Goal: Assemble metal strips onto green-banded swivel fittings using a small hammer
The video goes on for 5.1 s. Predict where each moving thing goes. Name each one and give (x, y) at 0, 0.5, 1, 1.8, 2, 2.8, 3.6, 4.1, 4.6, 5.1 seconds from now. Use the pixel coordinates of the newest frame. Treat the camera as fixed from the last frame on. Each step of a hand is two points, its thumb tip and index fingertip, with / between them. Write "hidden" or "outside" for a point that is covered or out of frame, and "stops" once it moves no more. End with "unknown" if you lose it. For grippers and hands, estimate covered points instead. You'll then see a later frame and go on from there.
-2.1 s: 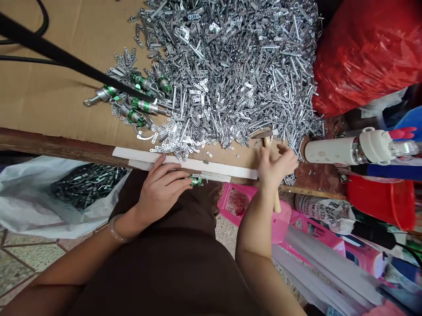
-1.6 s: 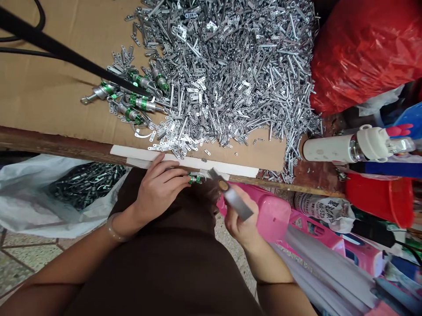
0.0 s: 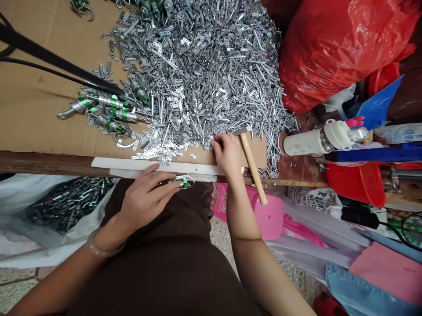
green-banded swivel fitting: (178, 182) (176, 181) (172, 179) (173, 183) (175, 182) (180, 191) (180, 191) (181, 190) (181, 187) (180, 185)
left hand: (174, 187)/(182, 187) (170, 187)/(179, 183) (165, 187)/(174, 184) (166, 189)/(172, 186) (169, 190)/(175, 186) (176, 197)/(182, 188) (176, 189)/(177, 190) (179, 192)/(184, 188) (172, 186)/(186, 180) (176, 189)/(182, 183)
right hand: (214, 142)/(211, 141) (177, 136)/(182, 113) unknown

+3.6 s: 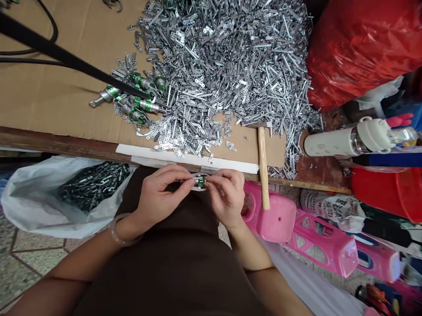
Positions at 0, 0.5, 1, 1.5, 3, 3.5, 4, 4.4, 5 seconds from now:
small wooden-handled hammer: (263, 162) (263, 162) (263, 162) (263, 162) (265, 160) (238, 202) (270, 168) (265, 164) (267, 164)
green-banded swivel fitting: (196, 181) (196, 181) (195, 178) (194, 176) (195, 175) (193, 176) (168, 182) hidden hidden
left hand: (192, 178)/(193, 179) (193, 182)/(199, 179) (187, 177)/(200, 172) (190, 179)/(196, 174) (190, 178)/(194, 178) (190, 178)/(194, 179) (160, 186)/(163, 187) (104, 140)/(113, 136) (130, 115)/(125, 104)
right hand: (208, 182)/(203, 180) (202, 177)/(200, 179) (214, 157)/(208, 157) (225, 157)/(219, 160) (260, 140)/(260, 140) (218, 190)/(213, 174) (261, 152)/(268, 142) (264, 146)/(270, 136) (235, 150)/(234, 151)

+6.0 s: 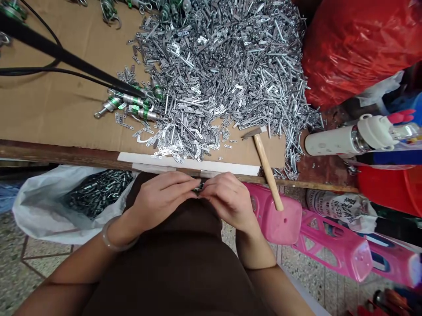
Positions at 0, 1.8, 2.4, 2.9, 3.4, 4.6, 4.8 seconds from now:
small wooden-handled hammer: (266, 166) (266, 166) (266, 166) (266, 166) hidden (274, 169) (274, 171)
green-banded swivel fitting: (196, 187) (197, 179) (196, 178) (195, 178) (197, 178) (200, 180) (199, 181)
left hand: (194, 191)/(202, 186) (196, 181)/(201, 176) (196, 182)/(198, 181) (196, 181)/(197, 181) (196, 181)/(196, 181) (194, 184)/(201, 183) (193, 186)/(201, 183)
right hand: (204, 194)/(200, 199) (230, 148)/(229, 146) (208, 171)/(200, 169) (202, 173)/(204, 172) unknown

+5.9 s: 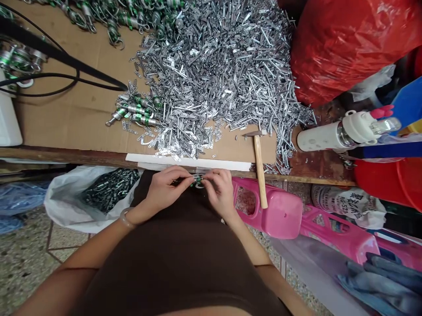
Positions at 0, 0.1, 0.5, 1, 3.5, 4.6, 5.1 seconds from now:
green-banded swivel fitting: (194, 181) (193, 181) (192, 184) (192, 178) (189, 173) (188, 171) (190, 170)
left hand: (192, 178)/(191, 179) (192, 178)/(192, 180) (192, 183)/(192, 185) (188, 178)/(196, 173) (184, 177)/(189, 175) (188, 175)/(192, 165) (188, 174)/(194, 172)
right hand: (204, 179)/(200, 179) (202, 181)/(198, 180) (198, 183)/(195, 184) (200, 170)/(200, 169) (228, 141)/(223, 137) (202, 172)/(200, 169) (200, 172)/(194, 173)

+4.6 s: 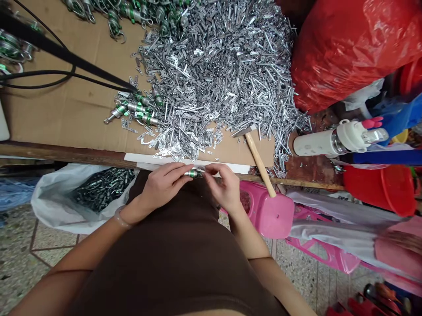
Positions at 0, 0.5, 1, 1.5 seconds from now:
green-banded swivel fitting: (190, 173) (192, 172) (191, 177) (191, 183)
left hand: (190, 177)/(193, 167) (190, 176)/(196, 174) (189, 173)/(190, 176) (190, 181)/(191, 182)
right hand: (204, 174)/(202, 171) (202, 175)/(196, 175) (201, 176)/(198, 176) (199, 181)/(196, 181)

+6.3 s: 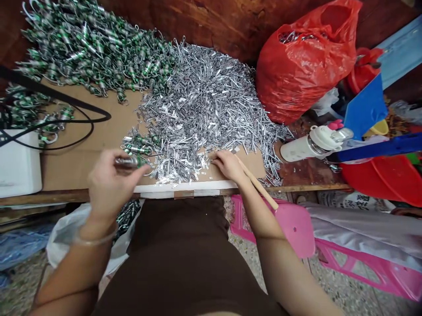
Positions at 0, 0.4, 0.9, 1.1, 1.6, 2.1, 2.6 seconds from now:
green-banded swivel fitting: (132, 162) (175, 196) (185, 200) (185, 201) (187, 204) (191, 202) (191, 201)
left hand: (154, 179)/(134, 167) (181, 199)/(177, 193) (186, 203)/(191, 196) (186, 202)/(189, 201) (188, 203)/(189, 203) (190, 204)/(194, 196) (190, 202)/(195, 195)
right hand: (213, 162)/(213, 164) (208, 178)/(208, 179) (195, 203)/(191, 202) (195, 207)/(193, 201) (194, 203)/(192, 202) (197, 194)/(197, 197) (200, 177)/(199, 177)

